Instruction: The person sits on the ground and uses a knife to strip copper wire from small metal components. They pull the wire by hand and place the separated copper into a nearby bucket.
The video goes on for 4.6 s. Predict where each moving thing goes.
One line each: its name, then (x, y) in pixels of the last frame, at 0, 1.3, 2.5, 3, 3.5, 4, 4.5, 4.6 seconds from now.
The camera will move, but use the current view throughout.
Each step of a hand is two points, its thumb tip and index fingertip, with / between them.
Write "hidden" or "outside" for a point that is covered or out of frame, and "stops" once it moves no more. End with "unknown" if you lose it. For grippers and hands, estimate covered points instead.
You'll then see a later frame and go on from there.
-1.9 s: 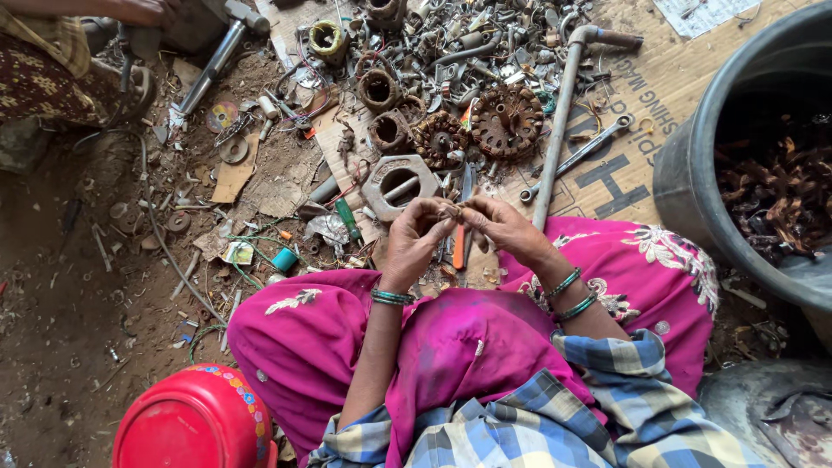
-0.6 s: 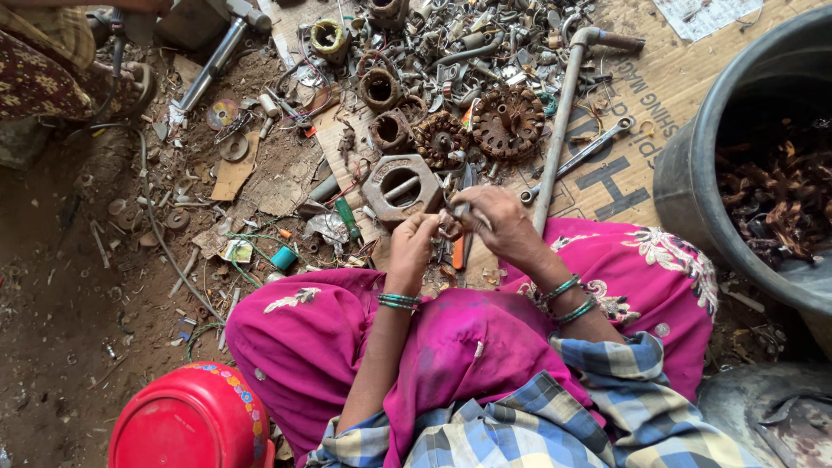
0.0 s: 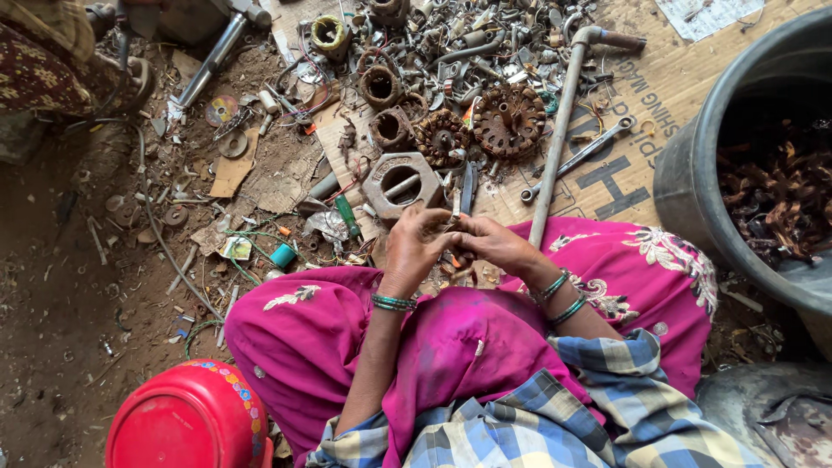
copper wire bundle with white sleeves: (454, 229) (452, 210) (456, 211) (463, 222) (458, 211) (455, 216) stops
left hand: (454, 233)/(446, 216) (445, 215)/(446, 210) (461, 220)/(466, 215) (442, 216)/(470, 225) (448, 219)/(450, 211) (445, 216)/(450, 214) (443, 215)/(450, 221) (441, 214)/(446, 220)
right hand: (455, 235)/(446, 239) (461, 214)/(456, 206) (476, 206)/(471, 206) (478, 204)/(476, 208) (480, 209)/(473, 209) (463, 218)/(462, 215) (465, 211)/(469, 201) (464, 212)/(466, 205)

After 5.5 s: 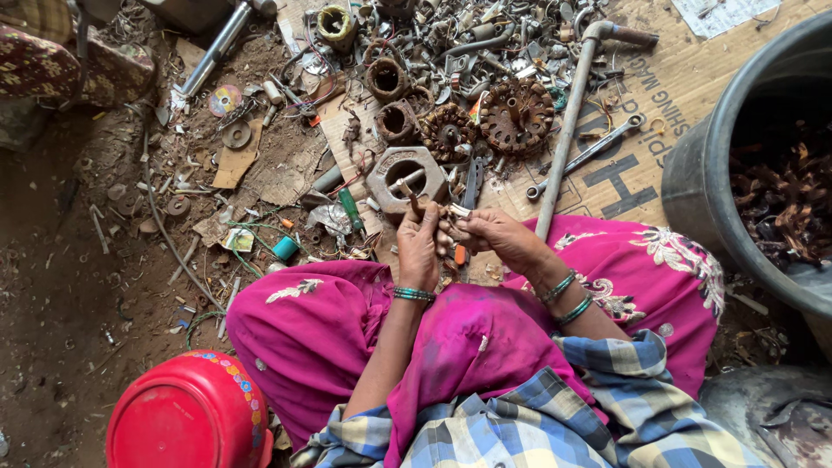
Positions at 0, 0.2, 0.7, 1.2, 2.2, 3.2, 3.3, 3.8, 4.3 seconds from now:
copper wire bundle with white sleeves: (443, 221) (438, 218) (429, 218) (441, 218) (453, 234) (440, 223) (447, 221) (463, 219) (480, 223)
left hand: (430, 206)/(436, 206) (423, 198)/(428, 197) (413, 199)/(421, 201) (436, 209)/(437, 202) (452, 238)/(450, 224) (431, 216)/(436, 217) (439, 218)/(445, 219) (454, 222)/(453, 209) (469, 227)/(473, 218)
right hand: (463, 220)/(462, 233) (453, 226)/(452, 239) (451, 244)/(454, 224) (452, 221)/(451, 213) (464, 236)/(460, 237) (456, 222)/(453, 207) (459, 217)/(455, 211) (480, 209)/(473, 222) (523, 182)/(522, 192)

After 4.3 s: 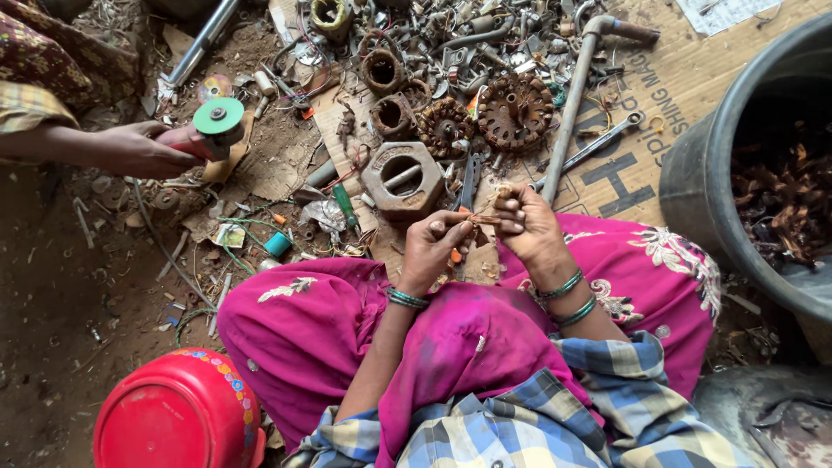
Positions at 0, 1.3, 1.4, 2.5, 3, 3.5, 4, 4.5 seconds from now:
copper wire bundle with white sleeves: (478, 218) (441, 212) (445, 212) (435, 214) (438, 209) (491, 163) (468, 183) (513, 163)
left hand: (467, 223)/(471, 213) (439, 216)/(429, 213) (453, 223)/(442, 220) (434, 221)/(436, 209) (436, 221)/(434, 219) (448, 243)/(453, 241) (445, 260)/(432, 208) (462, 261)/(452, 259)
right hand: (522, 177)/(520, 188) (454, 217)/(449, 226) (456, 215)/(449, 223) (461, 220)/(444, 233) (451, 219)/(444, 219) (497, 169)/(483, 178) (483, 201)/(470, 214) (504, 179)/(495, 189)

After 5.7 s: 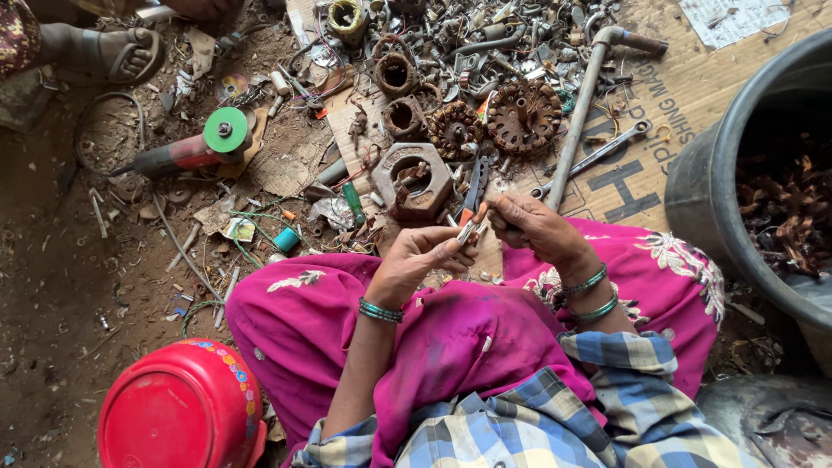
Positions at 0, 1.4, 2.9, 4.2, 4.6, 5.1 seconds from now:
copper wire bundle with white sleeves: (478, 218) (478, 252) (524, 164) (480, 212) (467, 216) (462, 229)
left hand: (452, 244)/(470, 236) (469, 272)/(475, 271) (401, 229)/(397, 223) (462, 222)/(471, 216) (456, 215)/(464, 226) (452, 218)/(461, 227)
right hand: (501, 202)/(500, 227) (492, 237)/(485, 253) (550, 159)/(540, 182) (498, 193)/(494, 185) (475, 217)/(480, 218) (476, 221)/(480, 243)

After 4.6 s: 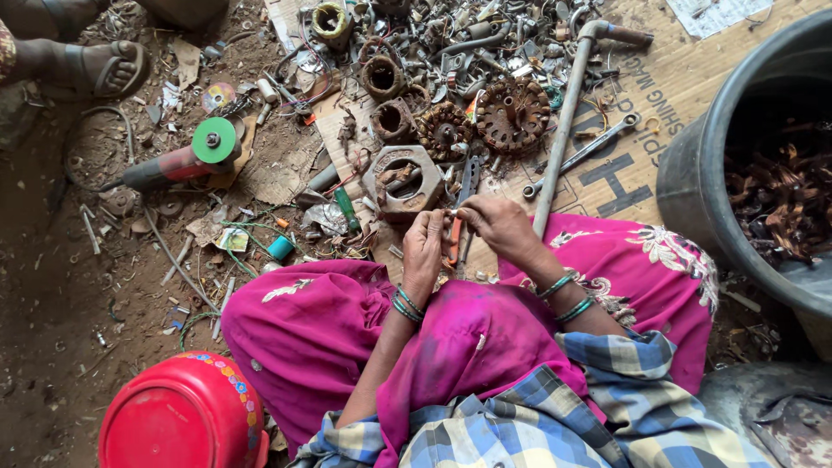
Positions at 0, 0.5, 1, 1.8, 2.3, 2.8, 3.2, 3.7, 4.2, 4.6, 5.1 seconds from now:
copper wire bundle with white sleeves: (451, 213) (446, 226) (423, 215) (466, 137) (412, 146) (426, 147) (417, 164) (442, 170) (427, 143) (465, 81) hidden
left hand: (440, 213)/(449, 223) (435, 216)/(445, 224) (413, 201)/(424, 213) (369, 126)/(387, 136) (396, 136)/(406, 135) (410, 141)/(417, 129) (411, 147)/(418, 140) (361, 128)/(357, 121) (422, 156)/(426, 144) (381, 136)/(359, 99) (356, 158)/(340, 149)
right hand: (458, 213)/(464, 214) (460, 218)/(465, 240) (430, 222)/(429, 208) (480, 136)/(470, 131) (417, 160)/(422, 141) (446, 153)/(440, 156) (411, 183)/(408, 184) (446, 171)/(444, 182) (432, 150)/(418, 117) (488, 78)/(469, 69) (629, 68)/(623, 60)

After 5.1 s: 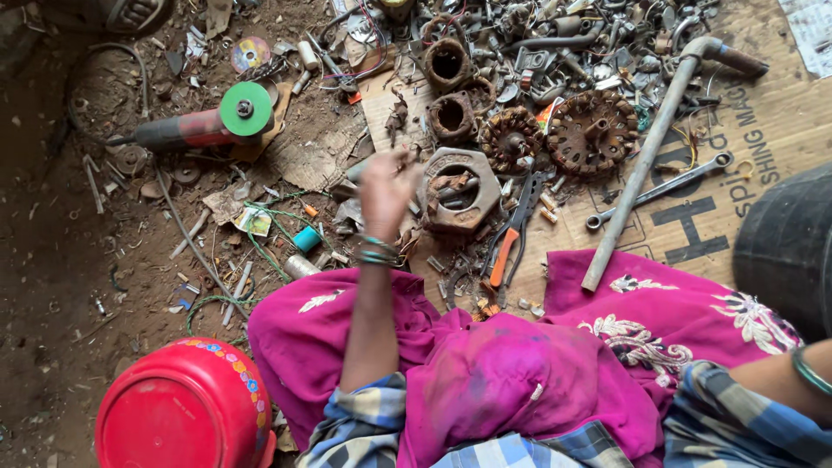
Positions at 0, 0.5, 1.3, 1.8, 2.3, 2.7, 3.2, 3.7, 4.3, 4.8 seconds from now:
tangled brown wire scrap: (445, 189) (363, 177) (327, 224) (345, 228) stops
thin copper wire strands: hidden hidden hidden hidden hidden (442, 223) (455, 201) (503, 190) (492, 211) (500, 214)
left hand: (424, 171)/(406, 156) (339, 182)/(346, 175) (368, 210)/(366, 211) (411, 244)/(412, 242) (433, 250)/(427, 245) (434, 224)/(438, 211) (445, 192)/(456, 179) (466, 208)/(472, 186) (491, 225)/(489, 190) (491, 218)/(497, 209)
right hand: (795, 158)/(787, 144) (773, 132)/(768, 126) (675, 159)/(681, 148) (643, 176)/(645, 163) (479, 286)/(483, 288) (495, 261)/(493, 251) (529, 208)/(524, 204) (540, 180)/(529, 183) (497, 215)/(495, 215) (501, 221)/(507, 227)

